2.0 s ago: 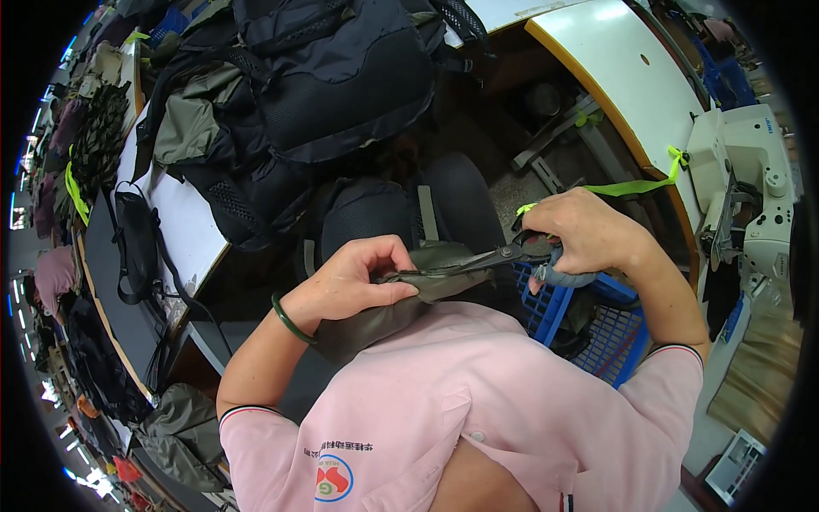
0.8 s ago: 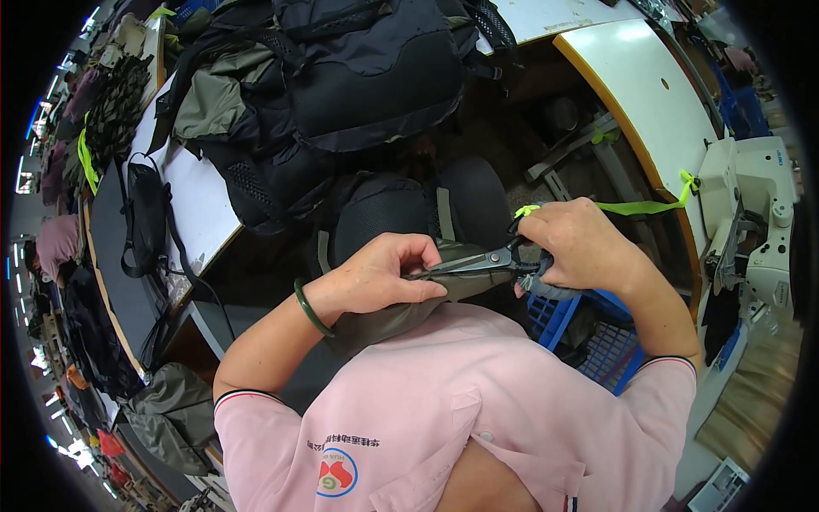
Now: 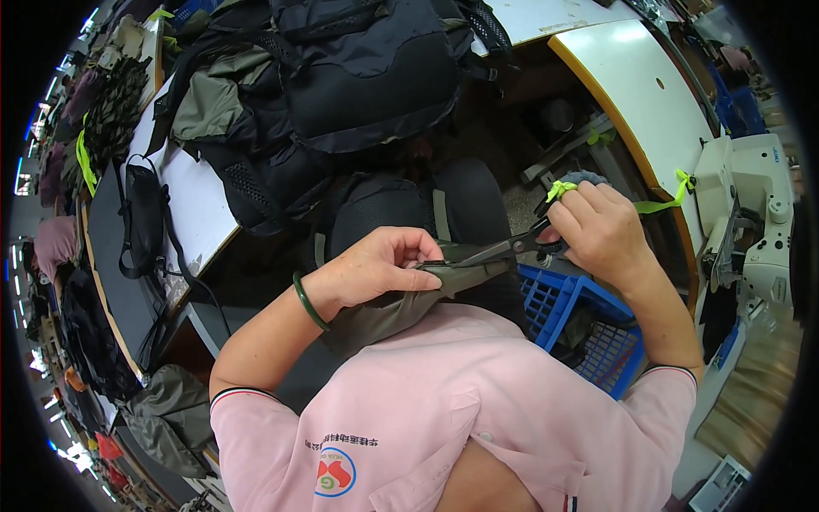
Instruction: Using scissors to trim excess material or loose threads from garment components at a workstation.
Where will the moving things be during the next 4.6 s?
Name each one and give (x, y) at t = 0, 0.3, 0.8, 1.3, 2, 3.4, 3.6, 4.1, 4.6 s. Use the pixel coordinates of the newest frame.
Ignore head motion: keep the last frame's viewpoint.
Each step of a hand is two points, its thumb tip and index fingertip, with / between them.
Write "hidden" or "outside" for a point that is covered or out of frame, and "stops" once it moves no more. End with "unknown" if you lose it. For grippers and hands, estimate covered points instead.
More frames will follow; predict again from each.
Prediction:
large scissors with neon ribbon: (517, 243) (510, 246) (517, 216) (481, 230) (548, 264) (533, 269) (537, 272) (514, 260) (499, 288)
olive and navy backpack panel: (402, 262) (401, 263) (402, 264) (402, 260) (418, 249) (414, 267) (405, 262) (413, 259) (407, 255)
left hand: (438, 289)/(439, 271) (440, 291)/(441, 272) (439, 291)/(437, 273) (433, 285)/(428, 273) (410, 302)/(414, 301) (384, 298)/(378, 288) (372, 311)/(373, 323) (391, 307)/(377, 312) (391, 321)/(394, 334)
right hand: (548, 225)/(566, 222) (540, 227)/(557, 224) (531, 249)/(550, 217) (482, 261)/(484, 239) (565, 291)/(581, 246) (536, 276)/(526, 257) (540, 277)/(532, 260) (533, 287)/(546, 251) (526, 307)/(541, 278)

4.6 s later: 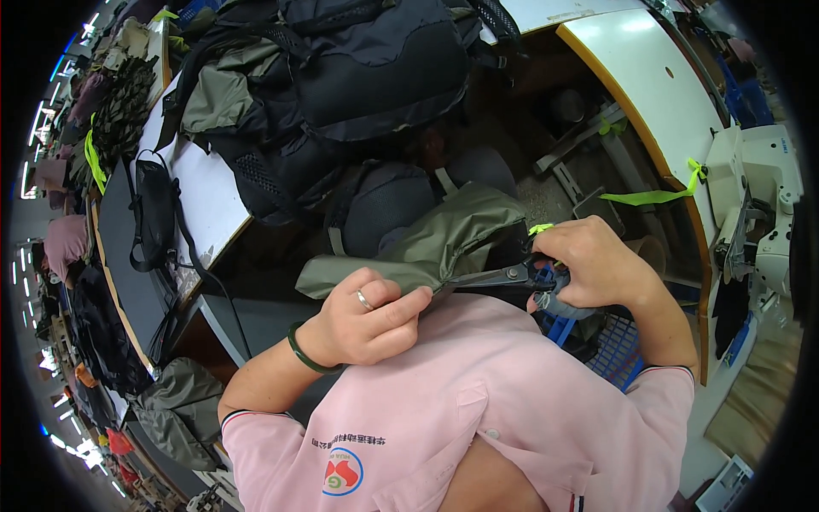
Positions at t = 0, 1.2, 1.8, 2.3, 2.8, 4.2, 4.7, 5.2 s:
large scissors with neon ribbon: (513, 274) (514, 273) (503, 253) (503, 262) (505, 266) (497, 242) (499, 247) (491, 253)
left hand: (404, 308)/(407, 320) (418, 301)/(404, 312) (414, 283)/(397, 278) (421, 290)/(404, 286) (424, 294)/(407, 290) (425, 286)/(429, 259) (429, 288)/(433, 263) (404, 291)/(397, 296)
right hand: (540, 294)/(555, 264) (539, 299)/(556, 265) (529, 257)/(542, 225) (540, 258)/(547, 242) (534, 276)/(547, 253) (539, 243)/(541, 222) (537, 255)/(546, 237) (482, 280)/(488, 250)

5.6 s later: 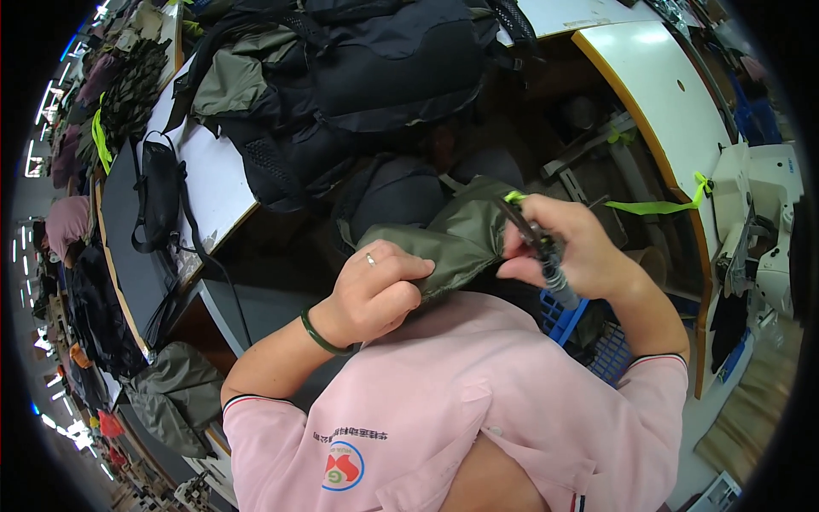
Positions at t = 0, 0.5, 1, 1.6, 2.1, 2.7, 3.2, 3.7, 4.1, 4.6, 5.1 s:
large scissors with neon ribbon: (534, 239) (464, 268) (525, 248) (515, 249) (511, 249) (503, 248) (486, 231) (513, 211) (469, 201) (445, 220) (432, 237)
olive and navy backpack panel: (429, 241) (426, 226) (431, 236) (434, 236) (433, 237) (430, 233) (420, 244) (404, 237) (327, 262) (359, 237) (356, 243)
left hand: (414, 293)/(402, 297) (422, 282)/(427, 276) (406, 280)/(417, 280) (404, 281)/(415, 282) (405, 282)/(416, 283) (402, 281)/(413, 282) (395, 294)/(401, 300) (401, 302)/(406, 285) (402, 257)/(395, 252) (336, 267)/(333, 268) (340, 279)/(337, 279)
right hand: (502, 282)/(518, 247) (470, 282)/(461, 260) (538, 263)/(554, 229) (539, 243)/(551, 222) (533, 241)/(544, 222) (525, 244)/(535, 222) (495, 238)/(484, 224) (488, 217)/(492, 201) (452, 229)/(459, 208) (463, 210)/(470, 187) (456, 219)/(462, 205)

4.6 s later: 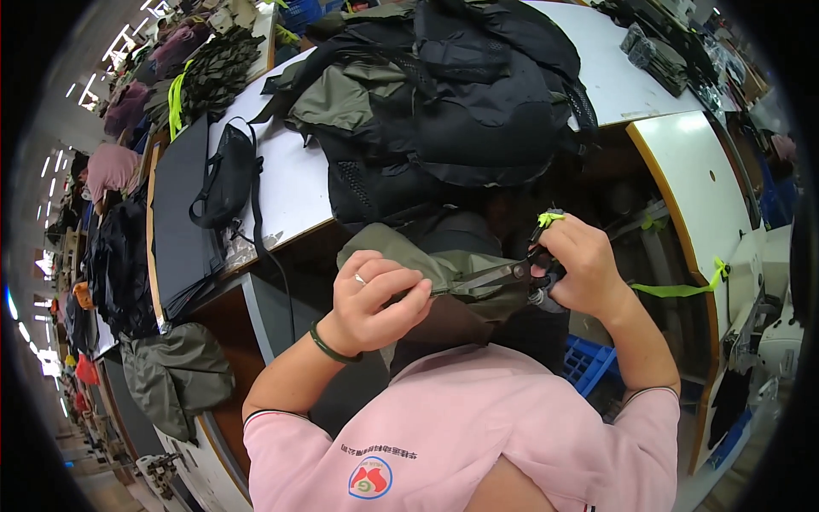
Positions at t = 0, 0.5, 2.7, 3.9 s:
large scissors with neon ribbon: (517, 271) (501, 285) hidden hidden
olive and navy backpack panel: (442, 271) (436, 276) (445, 89) (419, 117)
left hand: (422, 291)/(427, 290) (421, 303)/(426, 300) (448, 47)/(418, 39) (460, 120)/(443, 84)
right hand: (532, 267)/(544, 248) (523, 273)/(532, 262) unknown

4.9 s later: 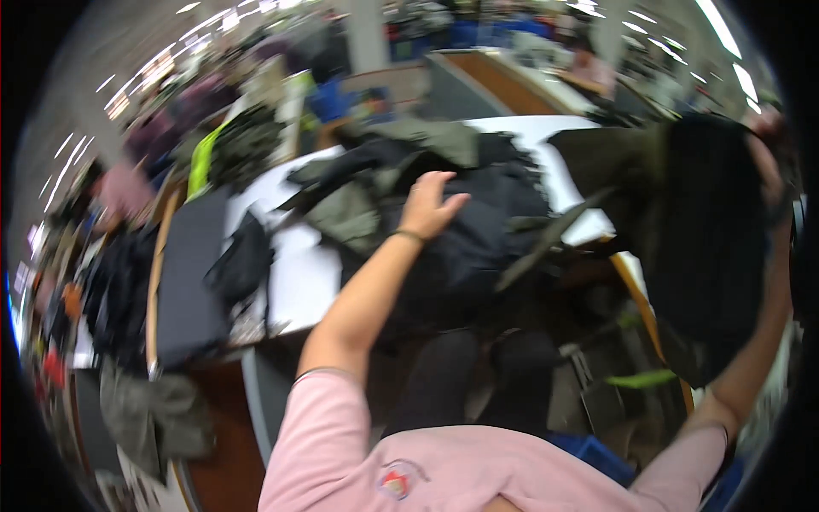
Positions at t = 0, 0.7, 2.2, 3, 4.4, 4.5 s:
large scissors with neon ribbon: hidden (728, 257) (585, 268) (564, 348) (571, 398) (570, 399)
olive and black backpack panel: (685, 230) (617, 336) (457, 339) (483, 357) (494, 364) (494, 365)
left hand: (465, 199)/(452, 173) (602, 304)/(574, 291) (337, 312)/(362, 292) (467, 306)/(468, 306) (477, 398)/(493, 401) (477, 398)/(493, 401)
right hand: (744, 131)/(747, 116) (703, 238)/(713, 224) (541, 299)/(555, 285) (529, 361)/(546, 346) (583, 413)/(602, 388) (583, 413)/(601, 388)

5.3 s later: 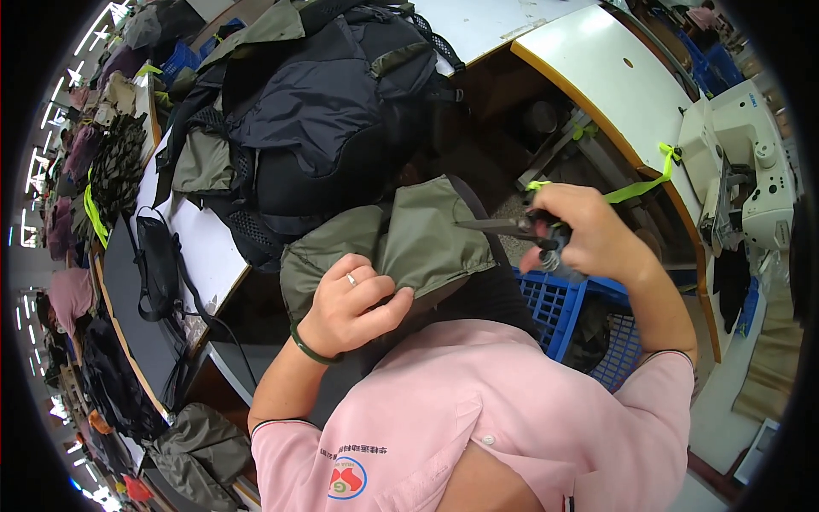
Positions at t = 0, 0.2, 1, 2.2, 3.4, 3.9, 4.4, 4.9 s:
large scissors with neon ribbon: (525, 229) (458, 272) (467, 252) (488, 254) (491, 254) (502, 209) (495, 221) (500, 168)
olive and black backpack panel: (394, 253) (393, 255) (366, 270) (377, 273) (381, 270) (408, 291) (410, 292) (413, 285)
left hand: (397, 301)/(409, 295) (402, 298)/(403, 292) (408, 291)/(394, 296) (409, 282)/(395, 281) (412, 287)/(403, 285) (421, 298)/(434, 266) (434, 293)/(446, 260) (435, 274)/(434, 253)
right hand: (525, 273)/(541, 229) (475, 285)/(477, 253) (455, 291)/(459, 246) (490, 263)/(497, 228) (505, 265)/(496, 239) (505, 235)/(513, 204) (495, 244)/(490, 213) (487, 224)/(498, 203)

